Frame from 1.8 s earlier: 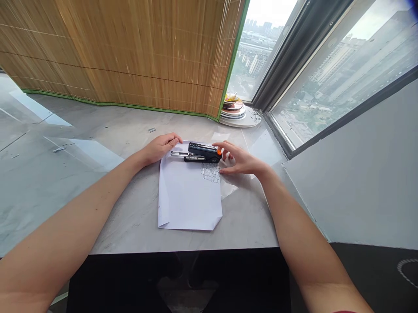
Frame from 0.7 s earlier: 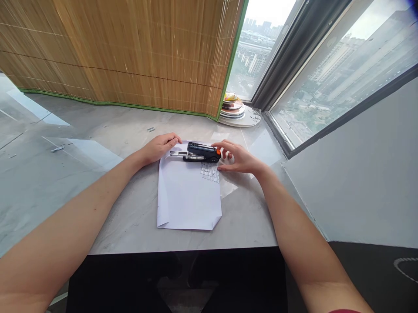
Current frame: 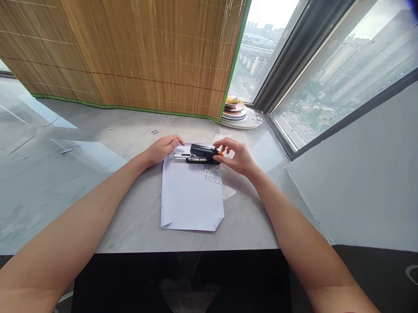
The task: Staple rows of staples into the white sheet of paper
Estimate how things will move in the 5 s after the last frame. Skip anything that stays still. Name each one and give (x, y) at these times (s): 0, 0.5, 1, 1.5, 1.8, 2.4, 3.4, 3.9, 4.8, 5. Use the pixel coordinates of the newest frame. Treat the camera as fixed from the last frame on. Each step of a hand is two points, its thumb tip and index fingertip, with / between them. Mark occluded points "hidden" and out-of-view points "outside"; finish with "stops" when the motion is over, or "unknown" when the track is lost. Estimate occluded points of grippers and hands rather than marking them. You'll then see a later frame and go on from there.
black stapler with orange button: (204, 155) (204, 154) (205, 155) (206, 146) (205, 148) (208, 149) (207, 153) stops
short strip of silver staples: hidden hidden hidden hidden hidden (165, 125) (202, 158) (246, 140) (245, 146) (245, 146)
short strip of silver staples: (155, 131) (155, 131) (155, 131) (155, 131) (155, 131) (155, 131) (155, 131) (155, 131) (178, 132) (183, 139)
left hand: (181, 141)/(184, 148) (171, 126)/(178, 138) (174, 127)/(182, 142) (170, 120)/(183, 137) (180, 130)/(190, 147) (174, 128)/(169, 120) (205, 166)/(201, 158) (154, 135)/(156, 131) (179, 136)/(184, 132) (186, 142)/(185, 137)
right hand: (214, 156)/(214, 148) (213, 156)/(217, 157) (206, 161)/(205, 152) (212, 150)/(206, 145) (210, 155)/(199, 154) (208, 155)/(208, 147) (203, 158)/(205, 157) (244, 142)/(238, 141) (205, 160)/(202, 145) (205, 161)/(202, 146)

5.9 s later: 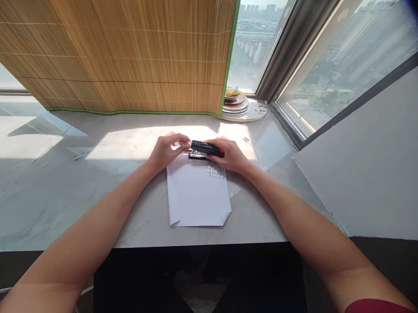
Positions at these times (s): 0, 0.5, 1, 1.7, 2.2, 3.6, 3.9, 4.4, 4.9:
black stapler with orange button: (207, 150) (207, 151) (208, 150) (208, 151) (218, 147) (235, 157) (236, 156) (234, 156) (226, 157)
white sheet of paper: (198, 186) (198, 186) (198, 186) (198, 186) (198, 186) (197, 174) stops
left hand: (191, 146)/(190, 144) (193, 152)/(194, 149) (192, 154)/(194, 152) (193, 155)/(193, 153) (197, 155)/(196, 149) (176, 144)/(179, 143) (196, 158)/(202, 156) (208, 180)/(222, 169) (206, 179)/(220, 170)
right hand: (208, 156)/(203, 144) (209, 156)/(202, 145) (209, 156)/(203, 145) (210, 154)/(207, 147) (219, 150)/(217, 142) (240, 162)/(237, 153) (240, 161)/(238, 152) (238, 163)/(237, 153) (222, 161)/(219, 157)

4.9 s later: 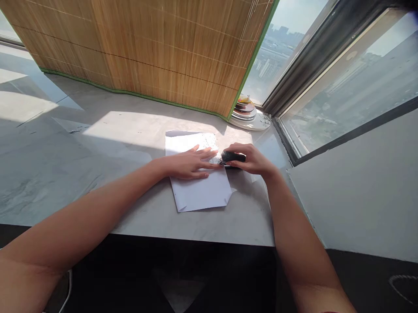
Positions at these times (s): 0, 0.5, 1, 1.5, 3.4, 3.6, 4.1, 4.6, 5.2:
black stapler with orange button: (233, 159) (223, 160) (219, 160) (218, 161) (238, 155) (237, 151) (234, 142) (203, 160) (150, 160)
white sheet of paper: (198, 172) (200, 174) (200, 175) (200, 175) (197, 176) (195, 175) (197, 176) (144, 183) (144, 183)
left hand: (208, 177)/(222, 170) (209, 181)/(222, 175) (209, 182)/(219, 174) (208, 183)/(220, 174) (206, 182)/(220, 172) (205, 176)/(217, 166) (204, 167)/(218, 158) (180, 120)/(184, 129) (175, 116)/(171, 132)
right hand: (227, 163)/(224, 158) (216, 152)/(220, 162) (216, 146)/(221, 162) (216, 147)/(221, 162) (232, 159)/(238, 156) (235, 156)/(242, 155) (232, 145)/(239, 147) (204, 166)/(209, 167) (247, 152)/(248, 145)

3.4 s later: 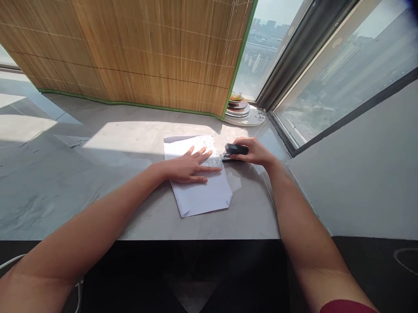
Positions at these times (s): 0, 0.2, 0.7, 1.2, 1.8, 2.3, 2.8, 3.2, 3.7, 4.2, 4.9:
black stapler with orange button: (235, 152) (234, 149) (230, 140) (201, 161) (150, 166) (150, 166) (150, 166) (150, 166) (150, 171) (146, 179) (144, 179)
white sheet of paper: (197, 177) (195, 176) (197, 177) (146, 189) stops
left hand: (206, 182)/(220, 171) (205, 176)/(215, 166) (203, 168)/(215, 157) (174, 125)/(179, 132) (170, 121)/(168, 136) (98, 103)/(105, 125) (54, 97)/(71, 123) (121, 146)/(124, 151) (130, 145)/(138, 147) (122, 139)/(130, 143) (93, 136)/(114, 135)
right hand: (230, 157)/(236, 153) (232, 154)/(239, 152) (229, 143)/(236, 145) (202, 167)/(208, 167) (244, 149)/(244, 142) (182, 146)/(186, 134) (137, 147)/(144, 134) (150, 133)/(148, 123) (150, 178)/(147, 175) (148, 181)/(149, 175) (150, 182)/(150, 175)

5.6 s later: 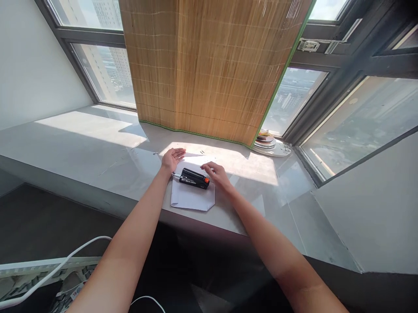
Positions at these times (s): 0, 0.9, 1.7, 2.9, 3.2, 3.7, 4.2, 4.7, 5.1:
black stapler with orange button: (195, 179) (195, 179) (195, 179) (233, 175) (245, 173) (237, 191) stops
short strip of silver staples: hidden hidden hidden hidden hidden (230, 161) (234, 167) (237, 164) (268, 171)
left hand: (174, 149)/(182, 149) (208, 157)/(215, 159) (208, 158)/(210, 161) (219, 157)/(229, 163) (219, 165)/(222, 159) (232, 164)/(230, 155) (235, 168)/(233, 166) (231, 162)/(228, 160) (203, 159)/(207, 154)
right hand: (202, 168)/(199, 169) (223, 167)/(223, 159) (209, 161)/(204, 154) (243, 181)/(231, 177) (246, 178)/(242, 173) (235, 187)/(234, 185) (241, 178)/(235, 173) (246, 174)/(240, 169) (268, 173)/(266, 171)

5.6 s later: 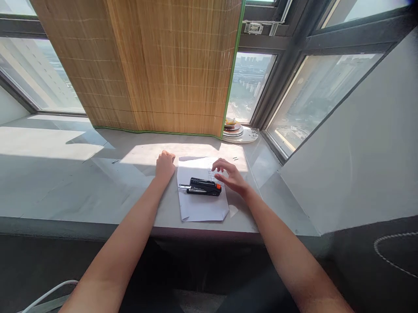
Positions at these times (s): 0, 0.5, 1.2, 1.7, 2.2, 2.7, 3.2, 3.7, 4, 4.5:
black stapler with orange button: (204, 187) (209, 173) (213, 168) (213, 167) (213, 169) (213, 170) (214, 170) (216, 168) (219, 167) (212, 174)
short strip of silver staples: hidden hidden (187, 155) (194, 160) hidden hidden hidden hidden hidden hidden
left hand: (171, 160)/(175, 159) (170, 161)/(174, 158) (189, 157)/(190, 154) (194, 161)/(195, 159) (198, 168)/(199, 164) (199, 171)/(200, 169) (200, 170)/(201, 169) (199, 169)/(200, 168) (197, 167)/(198, 167) (202, 177)/(200, 169)
right hand: (214, 174)/(214, 172) (209, 178)/(208, 170) (212, 171)/(213, 165) (213, 171)/(213, 165) (213, 173)/(213, 165) (213, 174)/(212, 167) (213, 173)/(213, 166) (215, 172)/(215, 165) (218, 171)/(219, 163) (212, 178)/(211, 170)

